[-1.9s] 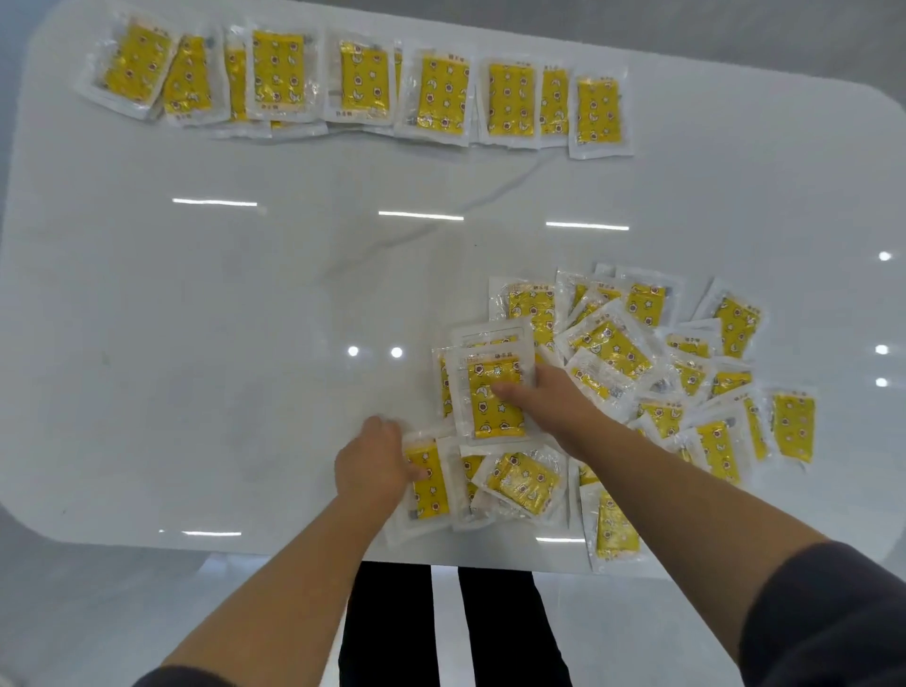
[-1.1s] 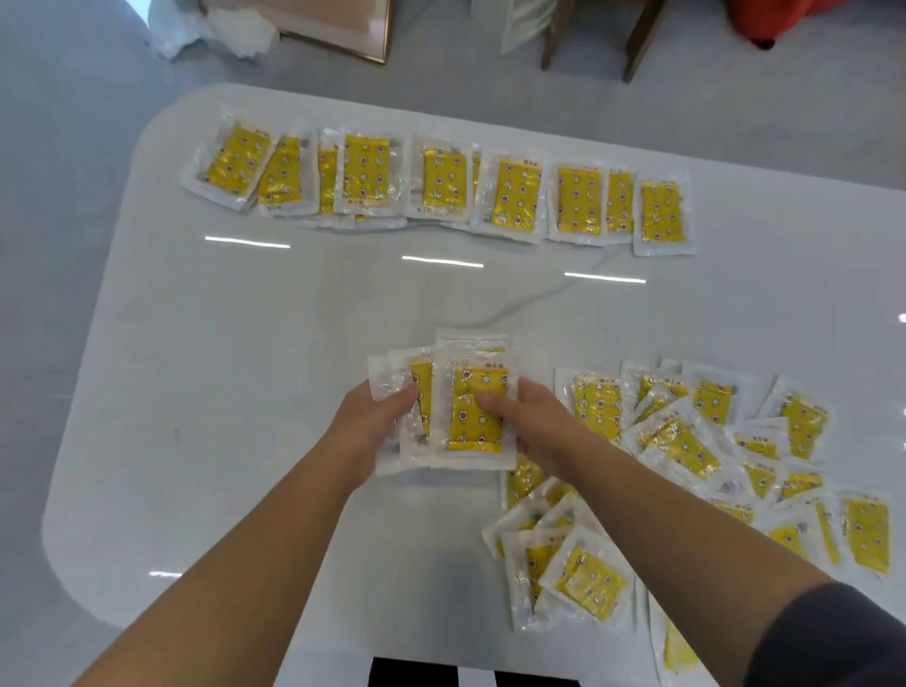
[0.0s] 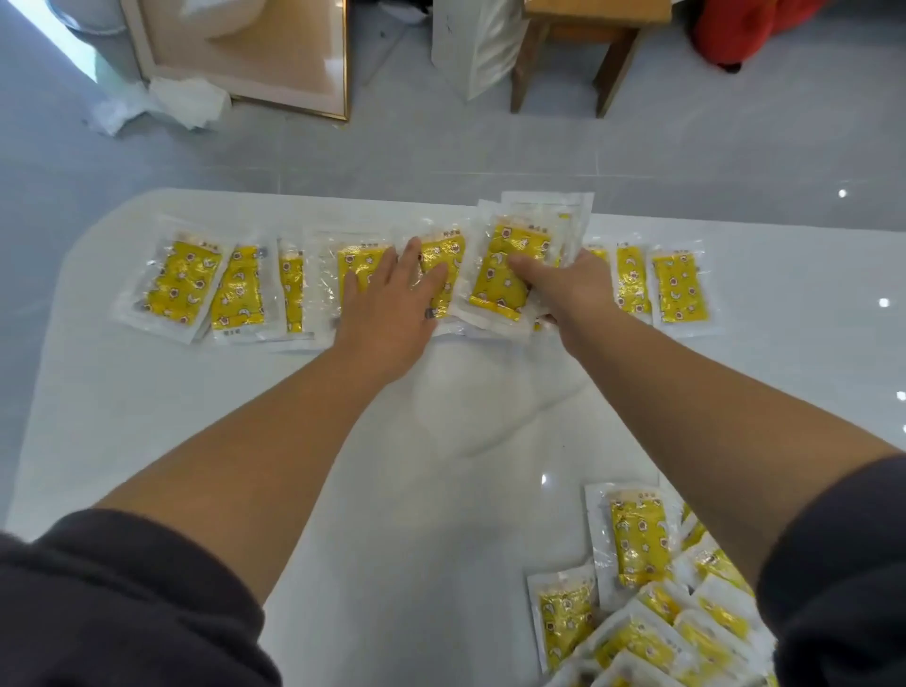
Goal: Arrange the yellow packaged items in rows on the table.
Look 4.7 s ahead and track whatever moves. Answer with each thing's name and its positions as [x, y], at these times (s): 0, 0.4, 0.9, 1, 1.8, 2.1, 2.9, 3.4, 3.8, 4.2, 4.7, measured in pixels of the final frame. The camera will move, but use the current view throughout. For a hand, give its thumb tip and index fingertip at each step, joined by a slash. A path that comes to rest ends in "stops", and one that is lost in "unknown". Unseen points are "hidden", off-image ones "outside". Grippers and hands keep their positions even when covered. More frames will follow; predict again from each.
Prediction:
yellow packet in clear wrapper: [507, 269] [524, 291] stops
yellow packet in clear wrapper: [552, 234] [559, 249] [612, 284] stops
yellow packet in clear wrapper: [638, 535] [638, 535] [638, 535] [638, 535] [638, 535] [637, 542] [620, 541] [651, 556] [675, 585] [677, 590] [673, 594]
yellow packet in clear wrapper: [566, 620] [566, 620] [566, 620] [566, 620] [566, 620] [563, 624] [557, 550] [579, 553] [602, 581] [605, 588] [600, 595]
yellow packet in clear wrapper: hidden hidden hidden hidden hidden hidden hidden hidden hidden outside [524, 676]
left hand: [432, 312]/[441, 256] [491, 333]/[505, 262] [527, 330]/[520, 255] [532, 328]/[520, 253] [581, 593]/[568, 573] [565, 600]/[548, 599] [552, 489]/[558, 491] [532, 531]/[542, 551] outside/[567, 653] outside [494, 631]/[488, 652]
right hand: [504, 256]/[530, 256] [549, 253]/[554, 259] [627, 286]/[639, 289] [627, 289]/[651, 278] [650, 521]/[651, 466] [619, 536]/[649, 483] [609, 488]/[597, 485] [624, 568]/[616, 539] [651, 586]/[648, 567] [657, 596]/[645, 576] [654, 601]/[643, 583]

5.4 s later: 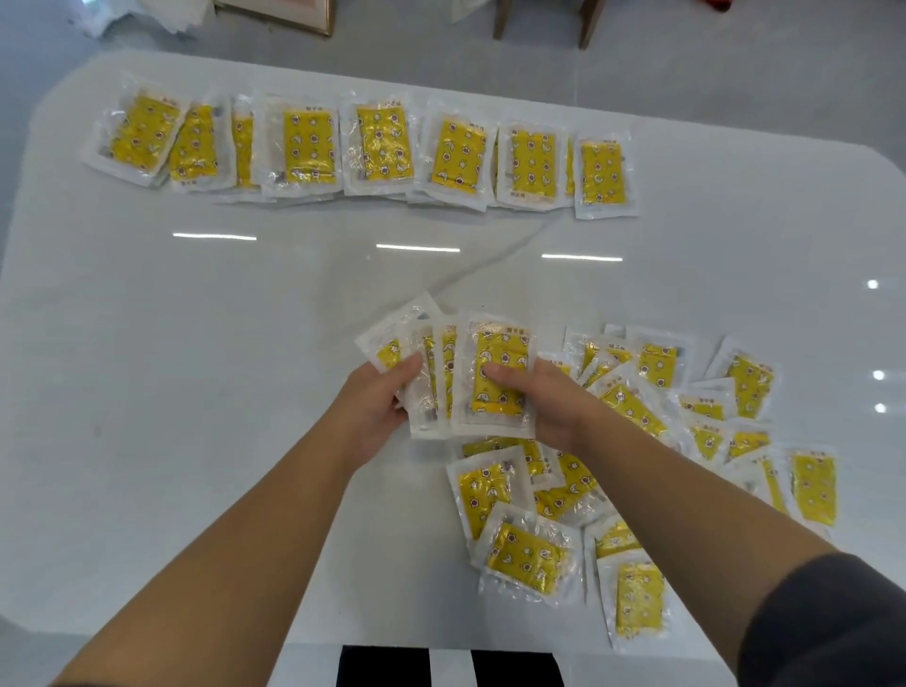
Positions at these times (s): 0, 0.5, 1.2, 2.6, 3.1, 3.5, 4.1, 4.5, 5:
yellow packet in clear wrapper: [500, 373] [514, 323] [515, 165] [579, 174] stops
yellow packet in clear wrapper: [429, 374] [435, 320] [422, 162] stops
yellow packet in clear wrapper: [396, 344] [390, 305] [365, 137] stops
yellow packet in clear wrapper: [486, 496] [486, 496] [486, 496] [486, 496] [486, 496] [486, 496] [481, 487] [470, 424] [504, 406]
yellow packet in clear wrapper: hidden [511, 450] [511, 450] [511, 450] [511, 450] [511, 450] [516, 437] [515, 404] [519, 358]
left hand: [422, 361]/[431, 353] [427, 304]/[411, 290] [371, 114]/[347, 128] [573, 156]/[548, 157] [525, 414]/[493, 382] [509, 452]/[478, 422] [474, 448]/[459, 448] [444, 393]/[444, 403] [488, 372]/[477, 371]
right hand: [482, 371]/[471, 365] [495, 317]/[489, 315] [488, 149]/[504, 160] [672, 177]/[688, 155] [572, 362]/[559, 343] [542, 441]/[531, 399] [540, 418]/[540, 426] [556, 405]/[553, 411] [535, 388]/[544, 380]

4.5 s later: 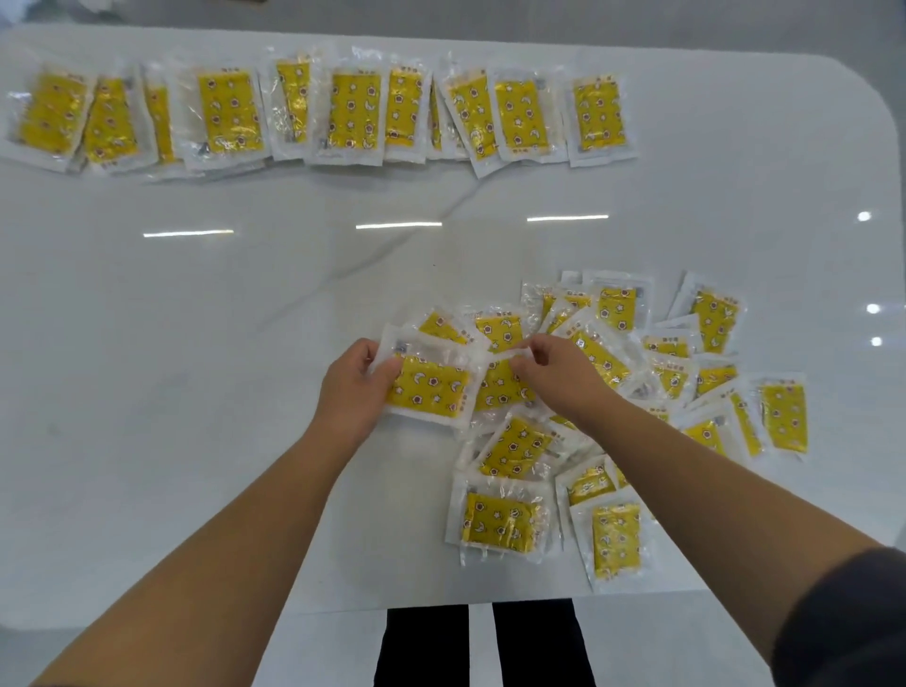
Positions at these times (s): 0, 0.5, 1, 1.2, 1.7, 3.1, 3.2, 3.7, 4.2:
yellow packet in clear wrapper: [428, 385] [457, 363] [466, 344] [466, 351] [534, 344] [501, 335] [498, 333] [502, 319] [507, 319]
yellow packet in clear wrapper: [474, 361] [468, 312] [430, 307] hidden hidden hidden hidden hidden hidden
yellow packet in clear wrapper: hidden hidden hidden hidden [470, 390] [428, 372] [425, 371] [408, 350] [419, 332]
yellow packet in clear wrapper: hidden hidden hidden hidden hidden [411, 433] [406, 435] [386, 406] [389, 407]
left hand: [397, 356]/[396, 366] [435, 329]/[425, 330] [439, 356]/[424, 317] [453, 382]/[453, 329] [462, 349]/[438, 328] [443, 382]/[445, 357] [444, 380]/[445, 360] [412, 365]/[411, 340] [412, 332]/[416, 324]
right hand: [513, 357]/[512, 364] [484, 340]/[496, 333] [489, 355]/[492, 361] [497, 331]/[496, 337] [524, 339]/[528, 333] [493, 336]/[475, 329] [490, 333]/[472, 327] [492, 313]/[481, 309] [497, 318]/[484, 313]

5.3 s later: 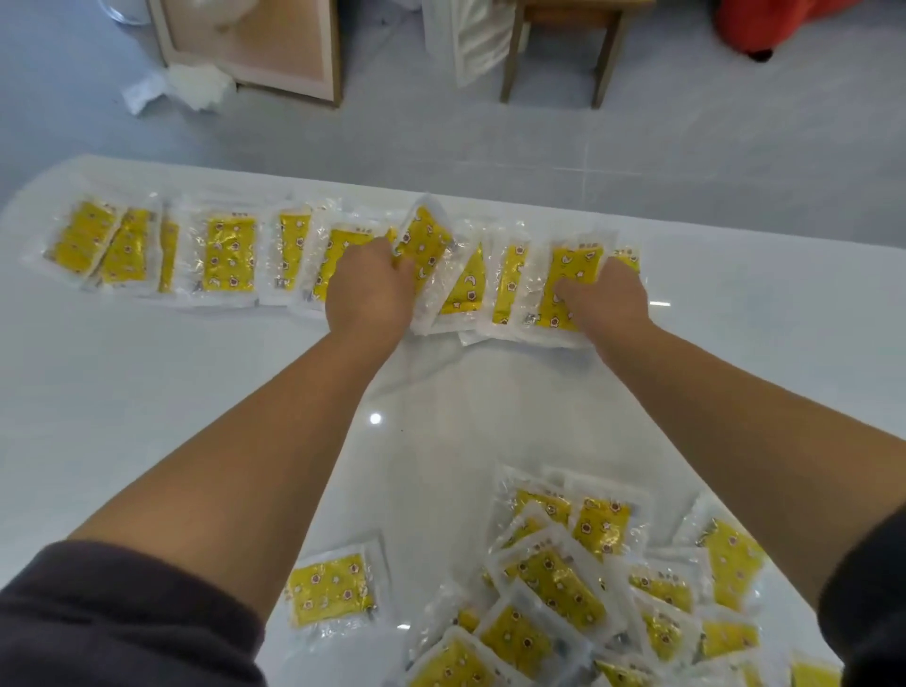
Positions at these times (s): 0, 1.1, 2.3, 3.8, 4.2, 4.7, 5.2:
yellow packet in clear wrapper: [569, 288] [525, 286] stops
yellow packet in clear wrapper: [420, 246] [337, 262] stops
yellow packets in clear wrappers: hidden hidden outside [71, 384] [24, 238] [56, 229] [109, 235]
yellow packets in clear wrappers: hidden hidden [415, 649] [218, 344] [149, 233] [159, 222] [227, 238]
left hand: [399, 251]/[390, 276] [366, 620]/[343, 538] outside [94, 381]/[79, 371] [47, 242]/[32, 225] [57, 220]/[47, 219] [107, 217]/[95, 222]
right hand: [559, 279]/[571, 276] [483, 554]/[476, 500] [429, 621]/[408, 586] [211, 344]/[219, 337] [147, 230]/[144, 228] [161, 209]/[177, 211] [240, 224]/[258, 220]

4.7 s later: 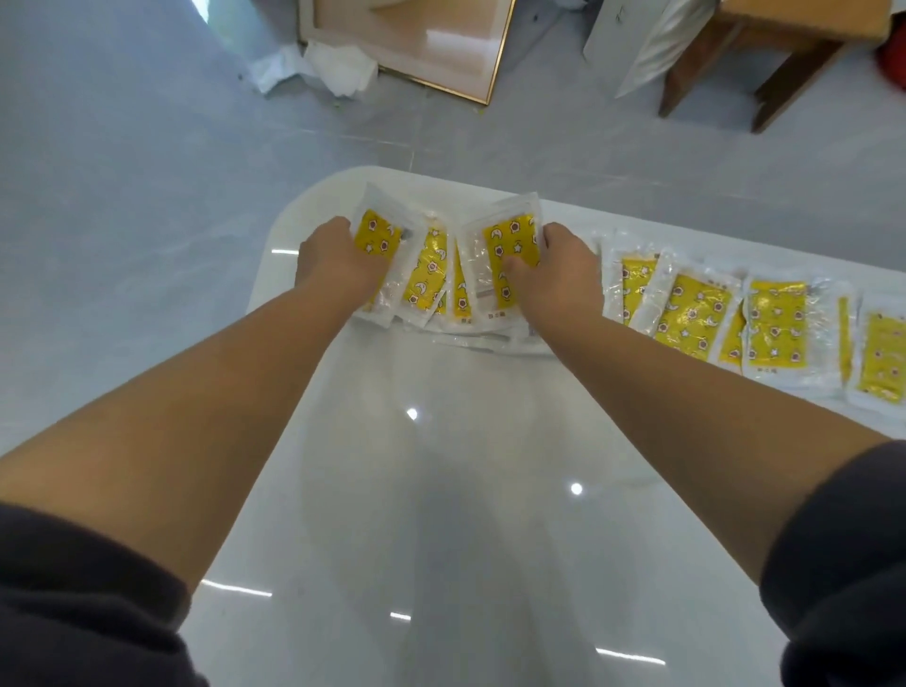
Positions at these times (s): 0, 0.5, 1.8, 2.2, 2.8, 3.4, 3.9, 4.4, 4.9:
yellow packets in clear wrappers: [385, 258] [429, 265] [418, 260] stops
yellow packets in clear wrappers: [511, 261] [562, 279] [571, 290] stops
yellow packets in clear wrappers: hidden hidden outside outside [896, 628] [903, 587] outside outside outside
yellow packet in clear wrapper: hidden hidden hidden hidden hidden hidden hidden [830, 569] [804, 582]
left hand: [383, 247]/[366, 243] [426, 245]/[407, 249] [893, 680]/[851, 629] outside/[864, 625] [860, 617]/[851, 602] [892, 610]/[834, 541] [889, 597]/[873, 619] [868, 602]/[796, 564] [845, 633]/[796, 602]
right hand: [513, 246]/[527, 249] [584, 267]/[594, 262] outside outside outside outside/[894, 580] outside/[884, 571] outside outside

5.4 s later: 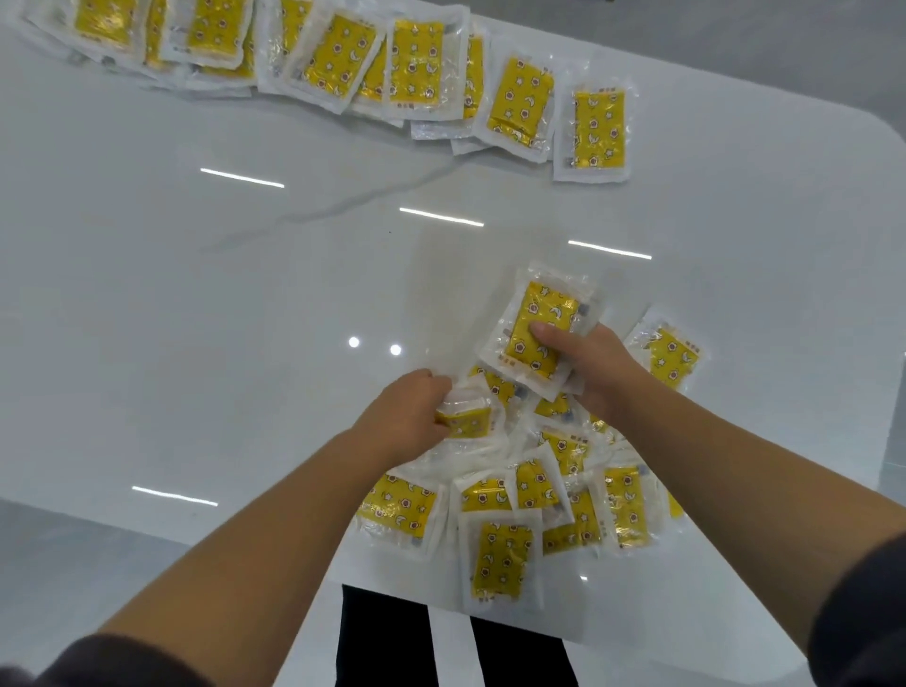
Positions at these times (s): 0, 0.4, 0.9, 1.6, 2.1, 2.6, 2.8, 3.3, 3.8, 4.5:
yellow packets in clear wrappers: [541, 329] [506, 266] [284, 57] [290, 24] [282, 26] stops
yellow packet in clear wrapper: [464, 416] [358, 258] [150, 24] outside outside [159, 9] stops
yellow packet in clear wrapper: [460, 439] [388, 278] [189, 37] [204, 20] stops
yellow packet in clear wrapper: hidden [475, 396] [475, 396] [475, 396] [475, 396] [475, 396] [475, 396] [467, 393] [428, 396] [402, 481]
yellow packet in clear wrapper: hidden hidden hidden hidden hidden hidden [538, 322] [531, 343] [528, 333] [511, 304]
left hand: [448, 421]/[447, 399] [367, 277]/[357, 260] [151, 29]/[147, 19] outside [160, 3]/outside [364, 292]/[364, 287] [444, 398]/[436, 349] [475, 380]/[463, 351] [438, 395]/[433, 335] [414, 484]/[418, 459]
right hand: [528, 326]/[529, 315] [501, 279]/[498, 266] [287, 68]/[296, 59] [311, 6]/[306, 25] [295, 54]/[305, 23] [470, 293]/[462, 271] [542, 355]/[523, 323] [552, 328]/[509, 305] [545, 326]/[515, 287] [533, 305]/[524, 281]

